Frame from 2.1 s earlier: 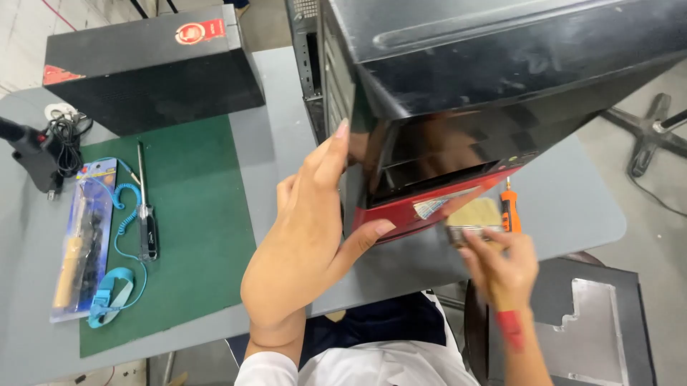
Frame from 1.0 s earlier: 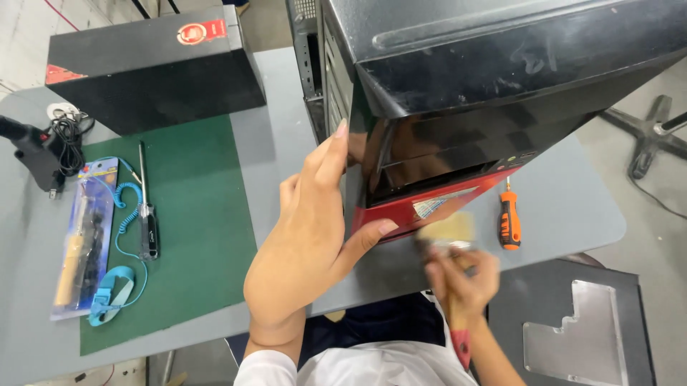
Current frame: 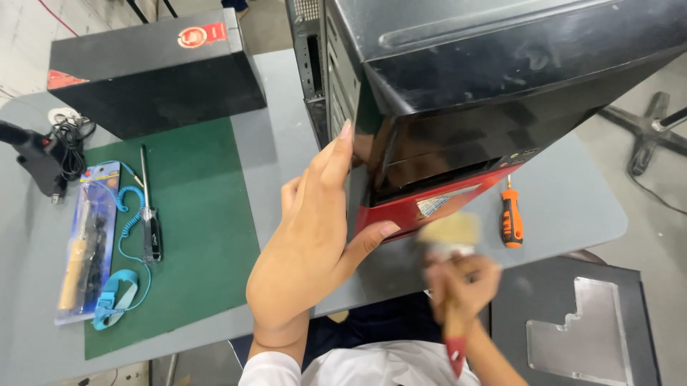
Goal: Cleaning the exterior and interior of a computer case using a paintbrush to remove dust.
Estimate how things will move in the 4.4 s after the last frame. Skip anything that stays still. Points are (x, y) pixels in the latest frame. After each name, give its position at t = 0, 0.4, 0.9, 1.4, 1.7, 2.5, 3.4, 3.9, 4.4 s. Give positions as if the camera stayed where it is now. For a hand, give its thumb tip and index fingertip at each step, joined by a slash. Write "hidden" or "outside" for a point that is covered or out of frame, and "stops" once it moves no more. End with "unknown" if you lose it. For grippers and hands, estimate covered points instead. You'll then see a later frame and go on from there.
wooden paintbrush with red handle tip: (453, 274) (409, 290) (479, 257) (410, 285) (483, 262) (452, 275) (484, 271) (400, 293) (455, 271)
black and red computer tower case: (462, 102) (472, 109) (472, 107) (473, 109) (472, 113) (461, 92) (455, 92) (439, 92) (457, 98)
right hand: (438, 269)/(458, 273) (383, 299)/(381, 286) (465, 246)/(472, 235) (386, 299)/(385, 290) (454, 261)/(466, 265) (428, 285)/(437, 269) (465, 285)/(475, 262) (382, 309)/(378, 288) (437, 274)/(437, 257)

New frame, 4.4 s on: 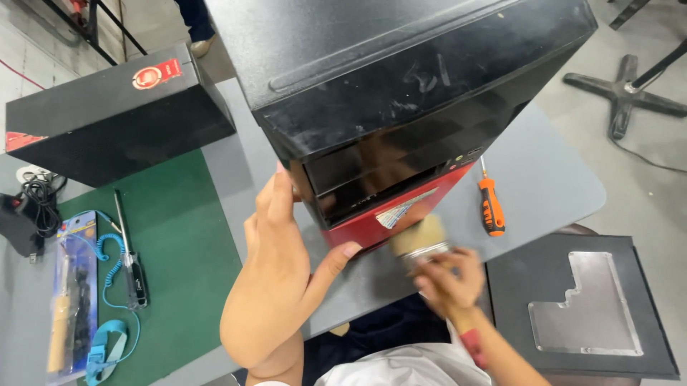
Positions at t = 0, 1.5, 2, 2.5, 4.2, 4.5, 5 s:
wooden paintbrush with red handle tip: (438, 273) (444, 273) (475, 265) (373, 338) (599, 191) (611, 223) (602, 205)
black and red computer tower case: (392, 113) (403, 112) (403, 109) (401, 106) (402, 99) (408, 94) (404, 88)
left hand: (351, 248)/(285, 174) (348, 245)/(276, 168) (346, 247)/(276, 169) (347, 246)/(282, 170) (326, 240)/(289, 168) (336, 240)/(290, 168) (310, 231)/(291, 166)
right hand: (421, 280)/(419, 262) (428, 274)/(439, 257) (465, 265)/(474, 239) (360, 329)/(356, 303) (592, 183)/(654, 157) (650, 251)/(683, 230) (601, 224)/(629, 197)

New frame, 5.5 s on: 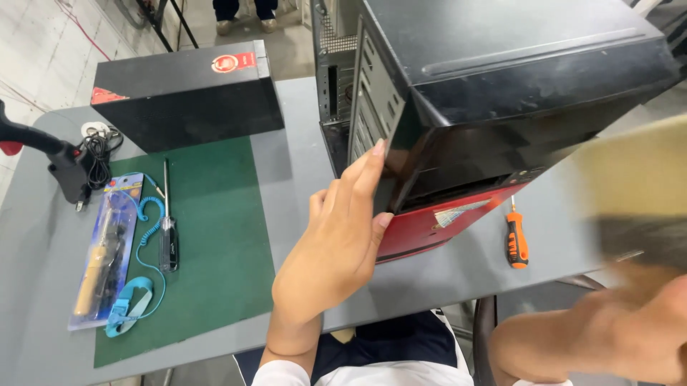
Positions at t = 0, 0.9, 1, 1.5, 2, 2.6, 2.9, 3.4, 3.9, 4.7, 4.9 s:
wooden paintbrush with red handle tip: (644, 236) (494, 298) (491, 286) (461, 279) (463, 277) (482, 252) (484, 288) (436, 284) (425, 271) (461, 260) (481, 248)
black and red computer tower case: (472, 113) (474, 122) (474, 122) (471, 123) (472, 125) (463, 121) (461, 120) (460, 118) (457, 102) (442, 110) (437, 106)
left hand: (381, 215)/(379, 154) (318, 103)/(307, 79) (321, 102)/(316, 85) (351, 117)/(361, 106) (357, 132)/(371, 148) (378, 136)/(393, 140) (340, 135)/(351, 111) (300, 116)/(289, 97) (309, 115)/(299, 98) (294, 153)/(291, 140) (293, 176)/(286, 166)
right hand: outside/(640, 247) (481, 270)/(505, 240) (472, 264)/(503, 231) (441, 268)/(470, 228) (445, 265)/(475, 228) (465, 242)/(472, 217) (480, 257)/(492, 227) (430, 259)/(473, 235) (385, 244)/(448, 235) (449, 230)/(509, 220) (474, 216)/(504, 203)

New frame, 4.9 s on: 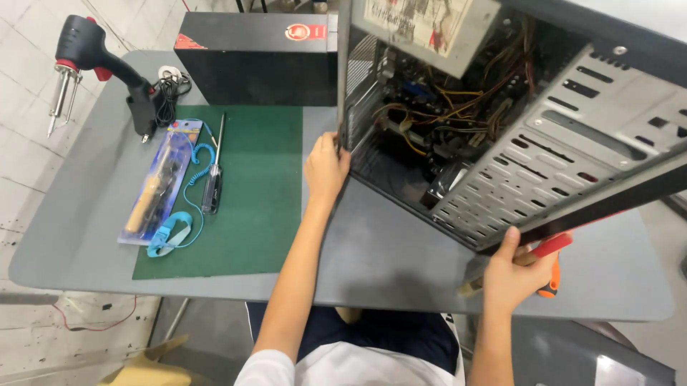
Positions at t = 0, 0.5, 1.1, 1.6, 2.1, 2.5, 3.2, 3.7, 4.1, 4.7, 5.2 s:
wooden paintbrush with red handle tip: (515, 264) (523, 250) (420, 257) (370, 218) (378, 250) (543, 292) (482, 263) (464, 265) (505, 270) (400, 281) (482, 268)
black and red computer tower case: (505, 113) (477, 105) (459, 111) (454, 115) (456, 117) (468, 113) (464, 114) (451, 124) (445, 120) (442, 122) (465, 123)
left hand: (341, 154)/(337, 142) (326, 219)/(317, 208) (329, 227)/(316, 207) (335, 224)/(319, 208) (334, 226)/(319, 211) (332, 228)/(323, 212) (339, 228)/(329, 214) (339, 226)/(328, 216) (337, 227)/(327, 218) (341, 229)/(329, 218) (341, 227)/(331, 213)
right hand: (516, 230)/(551, 225) (531, 222)/(539, 217) (409, 262)/(398, 239) (344, 210)/(349, 200) (368, 237)/(378, 256) (511, 307)/(497, 280) (481, 247)/(464, 247) (451, 253)/(449, 262) (485, 254)/(484, 268) (384, 291)/(387, 289) (461, 272)/(470, 245)

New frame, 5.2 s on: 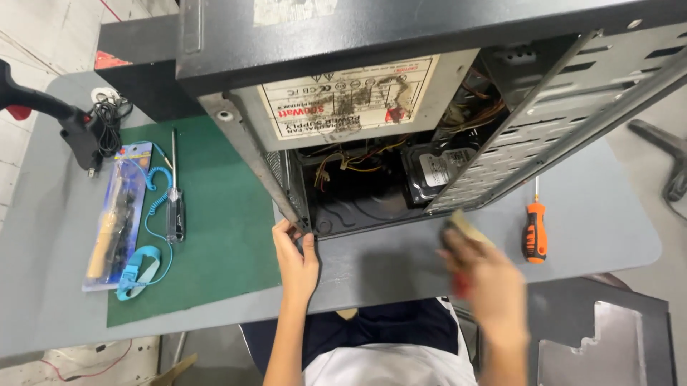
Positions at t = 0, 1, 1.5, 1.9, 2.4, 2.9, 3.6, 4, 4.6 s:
wooden paintbrush with red handle tip: (462, 252) (678, 236) (686, 230) (594, 272) (554, 240) (524, 236) (500, 230) (528, 217) (447, 238)
left hand: (308, 235)/(298, 219) (306, 236)/(297, 222) (316, 238)/(284, 217) (316, 235)/(297, 216) (314, 236)/(295, 218) (316, 236)/(297, 217) (322, 236)/(295, 216) stops
right hand: (441, 260)/(446, 230) (663, 265)/(641, 246) (660, 242)/(666, 224) (584, 247)/(574, 223) (548, 232)/(534, 218) (514, 237)/(504, 221) (492, 224)/(483, 211) (520, 216)/(519, 203) (440, 228)/(431, 228)

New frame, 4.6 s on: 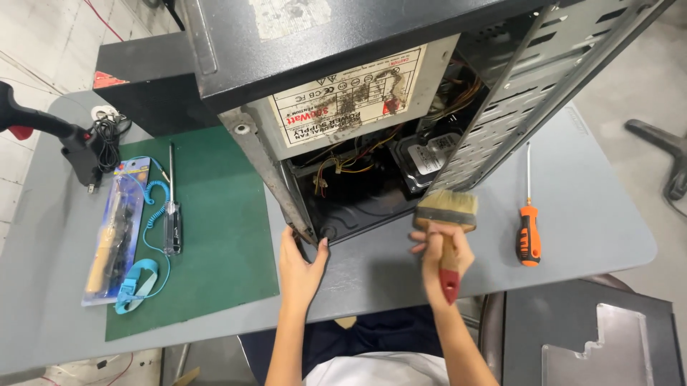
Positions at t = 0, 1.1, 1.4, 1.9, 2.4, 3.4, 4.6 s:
wooden paintbrush with red handle tip: (447, 238) (457, 247) (379, 274) (441, 240) (481, 240) (410, 253) (485, 242)
black and red computer tower case: (413, 102) (421, 97) (426, 99) (430, 98) (426, 96) stops
right hand: (439, 229)/(431, 229) (444, 235)/(439, 241) (369, 274)/(371, 277) (434, 234)/(429, 240) (475, 229)/(464, 235) (405, 254)/(402, 260) (474, 231)/(469, 237)

